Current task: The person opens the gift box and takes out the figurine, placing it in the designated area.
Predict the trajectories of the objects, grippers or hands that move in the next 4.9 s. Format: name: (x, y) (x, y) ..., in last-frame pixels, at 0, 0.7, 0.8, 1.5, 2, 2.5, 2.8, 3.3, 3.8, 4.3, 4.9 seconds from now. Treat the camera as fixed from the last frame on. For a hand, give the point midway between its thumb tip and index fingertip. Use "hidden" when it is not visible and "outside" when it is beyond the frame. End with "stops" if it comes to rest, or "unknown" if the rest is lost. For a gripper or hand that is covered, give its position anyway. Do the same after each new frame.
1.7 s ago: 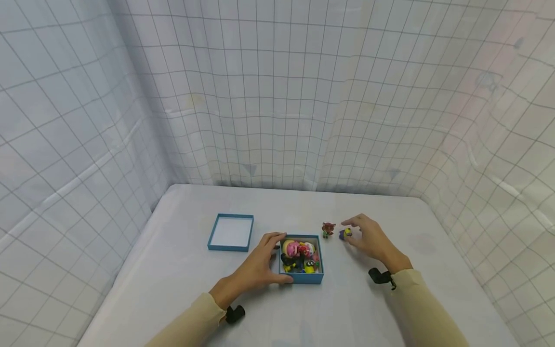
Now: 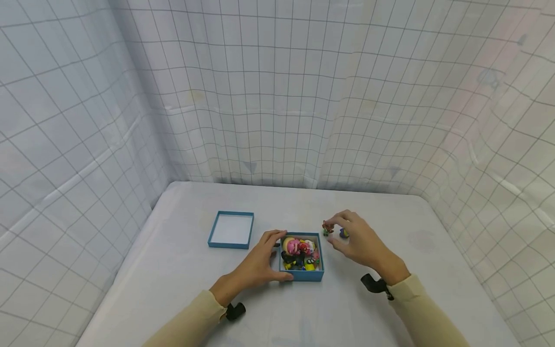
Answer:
right hand: (318, 232) (302, 244) (300, 246) (292, 251) (292, 250) (292, 249) (292, 250) (292, 249) (293, 249) (294, 248) (297, 244)

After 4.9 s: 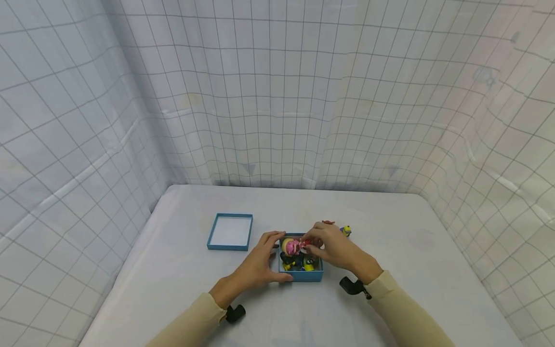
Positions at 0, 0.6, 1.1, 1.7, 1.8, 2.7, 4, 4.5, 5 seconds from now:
pink and white figurine with red cap: (306, 244) (306, 240) (310, 238) (318, 237) (321, 236) (341, 234) (363, 231) stops
right hand: (296, 245) (299, 240) (302, 236) (310, 237) (312, 238) (330, 234) (352, 229) stops

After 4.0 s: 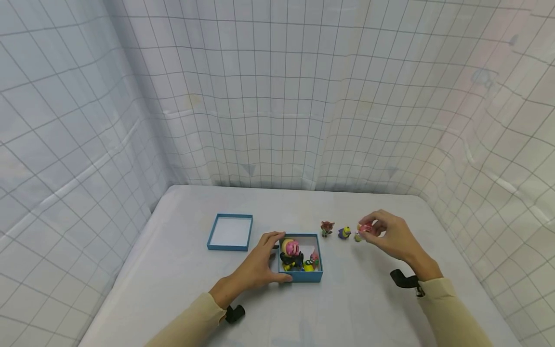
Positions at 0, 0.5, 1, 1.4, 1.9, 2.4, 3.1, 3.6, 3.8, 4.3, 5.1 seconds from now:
right hand: (352, 230) (356, 230) (355, 228) (354, 228) (353, 228) (352, 227) (354, 225) (351, 226) (349, 227) (341, 229) (314, 238)

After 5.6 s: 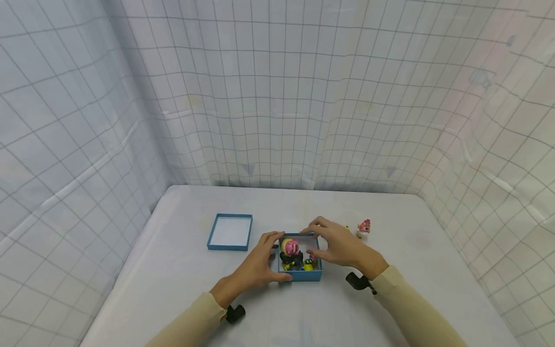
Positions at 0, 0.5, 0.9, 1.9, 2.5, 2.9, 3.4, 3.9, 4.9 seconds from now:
right hand: (296, 244) (284, 248) (280, 249) (279, 247) (278, 248) (278, 248) (279, 247) (280, 247) (283, 240)

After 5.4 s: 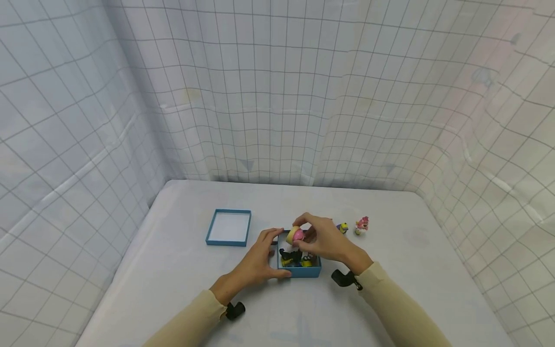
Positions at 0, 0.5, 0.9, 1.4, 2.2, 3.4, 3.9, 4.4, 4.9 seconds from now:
pink figurine on round cream base: (296, 236) (299, 234) (305, 232) (317, 234) (337, 233) (369, 218) (377, 216) (382, 219) (382, 223)
right hand: (286, 236) (290, 232) (294, 229) (306, 230) (324, 226) (359, 210) (367, 209) (372, 210) (371, 214)

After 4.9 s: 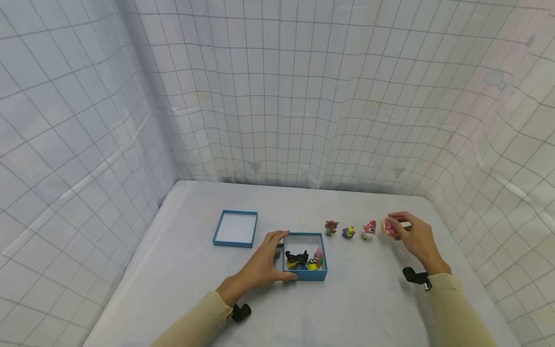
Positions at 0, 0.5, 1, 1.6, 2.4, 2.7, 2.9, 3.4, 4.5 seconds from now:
right hand: (379, 218) (375, 224) (374, 225) (375, 224) (380, 217) (377, 218) (375, 217) (362, 219) (314, 239)

